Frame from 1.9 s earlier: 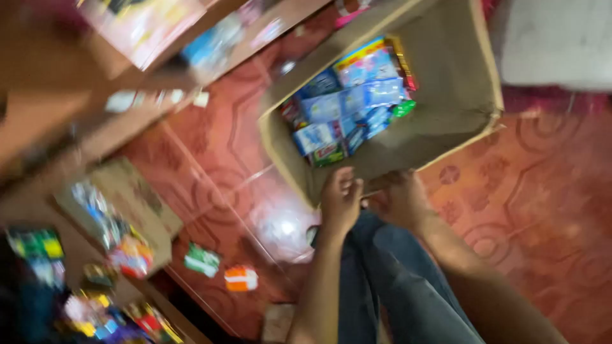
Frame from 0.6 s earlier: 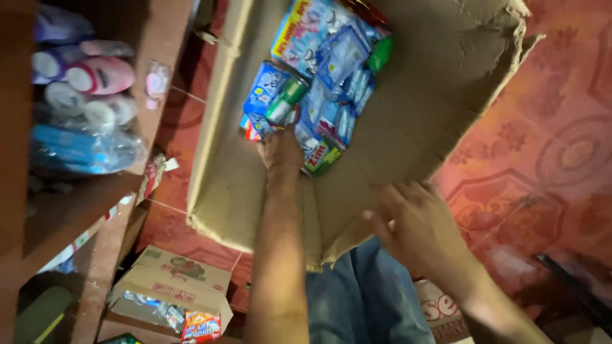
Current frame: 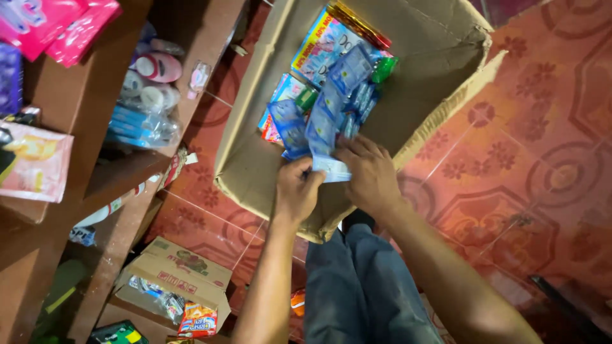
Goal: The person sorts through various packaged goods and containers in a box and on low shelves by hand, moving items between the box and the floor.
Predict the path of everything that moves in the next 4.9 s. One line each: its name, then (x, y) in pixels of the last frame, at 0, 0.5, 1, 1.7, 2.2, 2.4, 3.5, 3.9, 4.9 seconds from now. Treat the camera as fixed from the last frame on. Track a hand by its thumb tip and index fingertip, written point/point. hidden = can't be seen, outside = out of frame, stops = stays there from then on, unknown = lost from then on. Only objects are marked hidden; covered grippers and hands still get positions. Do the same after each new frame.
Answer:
bunch of pale blue sachet strips: (330, 115) (365, 189) (315, 155) (318, 68) (345, 137) (319, 142) (312, 144) (318, 160) (295, 141)
left hand: (322, 173)/(327, 168) (347, 166)/(351, 149) (290, 162)/(293, 158) (329, 134)/(279, 87) (345, 164)/(333, 109) (324, 152)/(316, 133) (295, 146)/(306, 143) (309, 167)/(304, 143) (279, 141)/(281, 129)
right hand: (349, 175)/(336, 152) (386, 176)/(363, 149) (331, 135)/(342, 157) (320, 114)/(313, 90) (349, 124)/(340, 116) (329, 112)/(336, 110) (346, 134)/(339, 126) (352, 139)/(336, 130) (332, 189)/(310, 168)

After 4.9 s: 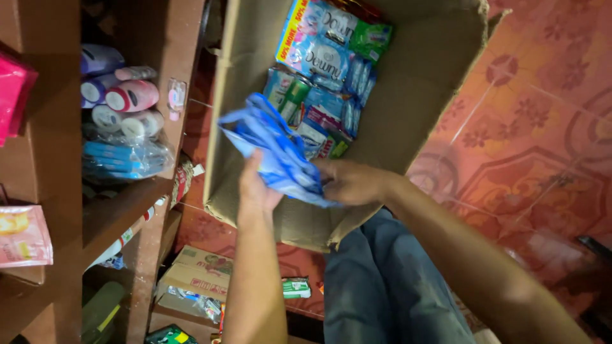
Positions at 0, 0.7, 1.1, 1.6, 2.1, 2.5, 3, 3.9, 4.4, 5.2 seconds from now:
bunch of pale blue sachet strips: (277, 153) (304, 161) (324, 167) (329, 104) (380, 83) (379, 78) (371, 81) (363, 79) (279, 179) (187, 301)
blue and white Champion sachet: hidden hidden hidden hidden (332, 147) (336, 147) (342, 148) (327, 138) (229, 227) (174, 314)
left hand: (263, 153)/(267, 137) (276, 153)/(291, 147) (323, 171)/(326, 160) (288, 112)/(310, 98) (323, 155)/(320, 143) (333, 144)/(317, 132) (326, 149)/(319, 138) (323, 147)/(317, 134) (232, 242)/(226, 229) (179, 320)/(167, 320)
right hand: (326, 196)/(301, 176) (340, 154)/(333, 134) (332, 141)/(336, 132) (332, 127)/(328, 115) (376, 98)/(380, 96) (376, 98)/(380, 100) (366, 98)/(371, 94) (362, 96)/(371, 77) (293, 210)/(279, 178) (198, 310)/(182, 296)

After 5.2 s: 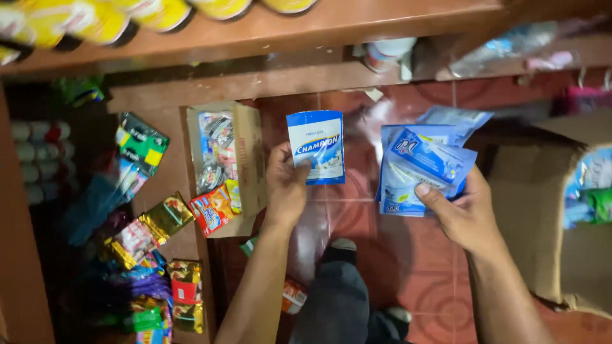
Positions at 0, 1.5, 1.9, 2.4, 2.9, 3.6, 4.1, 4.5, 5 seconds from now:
bunch of pale blue sachet strips: (426, 164) (296, 100) (292, 80) (298, 61) (286, 72) (276, 72) (263, 77) (281, 102) (281, 102)
blue and white Champion sachet: (317, 147) (254, 81) (246, 49) (239, 52) (239, 53) (236, 49) (239, 55) stops
left hand: (309, 158)/(302, 142) (251, 86)/(241, 72) (256, 67)/(236, 46) (265, 71)/(256, 59) (264, 75)/(254, 50) (257, 70)/(251, 53) (255, 68)/(244, 57) (265, 97)/(258, 92) (436, 175)/(431, 158)
right hand: (420, 184)/(431, 155) (313, 91)/(315, 61) (305, 68)/(307, 43) (306, 29)/(305, 17) (290, 27)/(306, 10) (290, 49)/(292, 27) (285, 66)/(288, 37) (369, 153)/(375, 132) (582, 255)/(594, 248)

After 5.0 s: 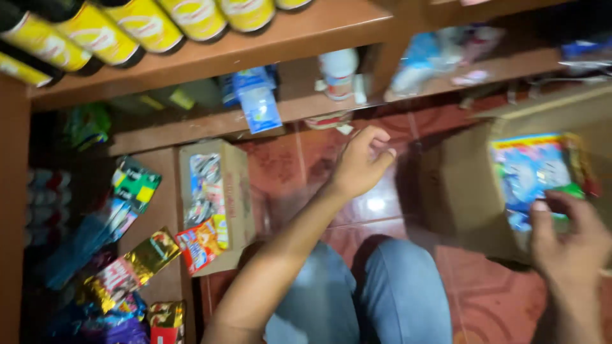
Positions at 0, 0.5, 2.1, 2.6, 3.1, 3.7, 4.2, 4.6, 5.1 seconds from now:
large open cardboard box: (526, 182) outside outside outside outside outside outside (601, 288) outside
blue Bioderm soap packs: hidden outside outside outside (555, 190) outside outside outside outside
left hand: (392, 153)/(386, 140) (550, 187)/(551, 174) (409, 177)/(406, 172) (542, 178)/(532, 174) (491, 175)/(486, 176) (544, 197)/(524, 140) (581, 190)/(596, 170) (538, 191)/(584, 192) outside
right hand: (534, 208)/(543, 202) (535, 216)/(536, 220) unknown

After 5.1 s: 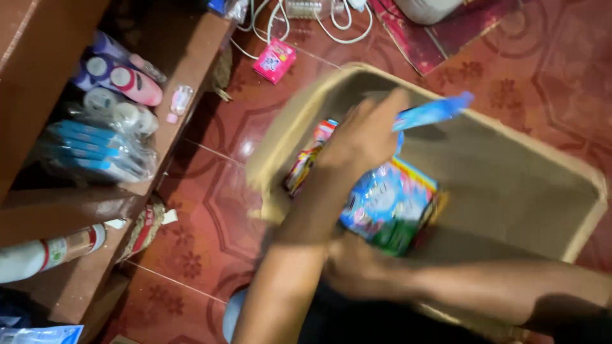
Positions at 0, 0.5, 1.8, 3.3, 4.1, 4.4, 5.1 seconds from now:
large open cardboard box: (430, 196) (405, 195) stops
blue Bioderm soap packs: (421, 117) (315, 205) (340, 193) (358, 183) (341, 150) (319, 146) (314, 152)
green Bioderm soap packs: (397, 236) (397, 236) (397, 236) (397, 236) (397, 236) (397, 236) (387, 186)
left hand: (389, 129)/(400, 106) (321, 198)/(319, 186) (343, 224)/(347, 191) (346, 190)/(332, 137) (348, 193)/(319, 130) (342, 184)/(322, 139) (339, 168)/(307, 133)
right hand: (321, 268)/(309, 255) (345, 240)/(334, 194) (348, 200)/(336, 148) (367, 163)/(359, 154) (351, 140)/(348, 114) (390, 197)/(388, 192) (382, 196)/(384, 176)

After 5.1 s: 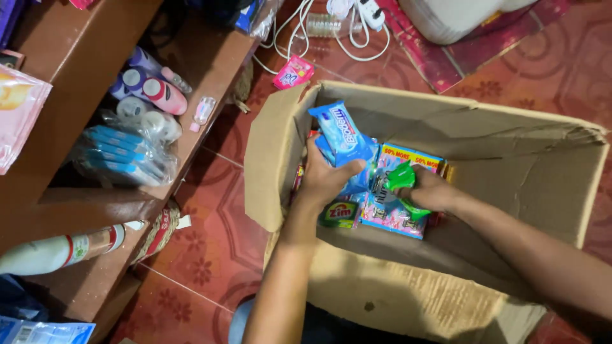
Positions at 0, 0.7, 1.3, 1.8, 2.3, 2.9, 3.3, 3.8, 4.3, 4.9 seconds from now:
blue Bioderm soap packs: (342, 141) (227, 184) outside (21, 308) (25, 284) (19, 318) (38, 303) (30, 312) (27, 310) (35, 304)
green Bioderm soap packs: (406, 186) (373, 164) (126, 342) (73, 342) (99, 310) (63, 276) (54, 265) (55, 270) (47, 274) (29, 296)
left hand: (362, 163)/(331, 130) (273, 260)/(216, 169) outside (54, 309)/outside (32, 276)/outside (53, 323)/(22, 333) (58, 313)/(42, 315) (46, 320)/(29, 325) (64, 310)/(34, 323) (40, 316)/(49, 325)
right hand: (400, 197)/(403, 179) (390, 161)/(387, 125) (159, 314)/(142, 283) (89, 322)/(78, 302) (109, 296)/(100, 280) (71, 266)/(78, 248) (35, 245)/(33, 233) (54, 257)/(47, 241) (46, 262)/(38, 241) (66, 301)/(74, 286)

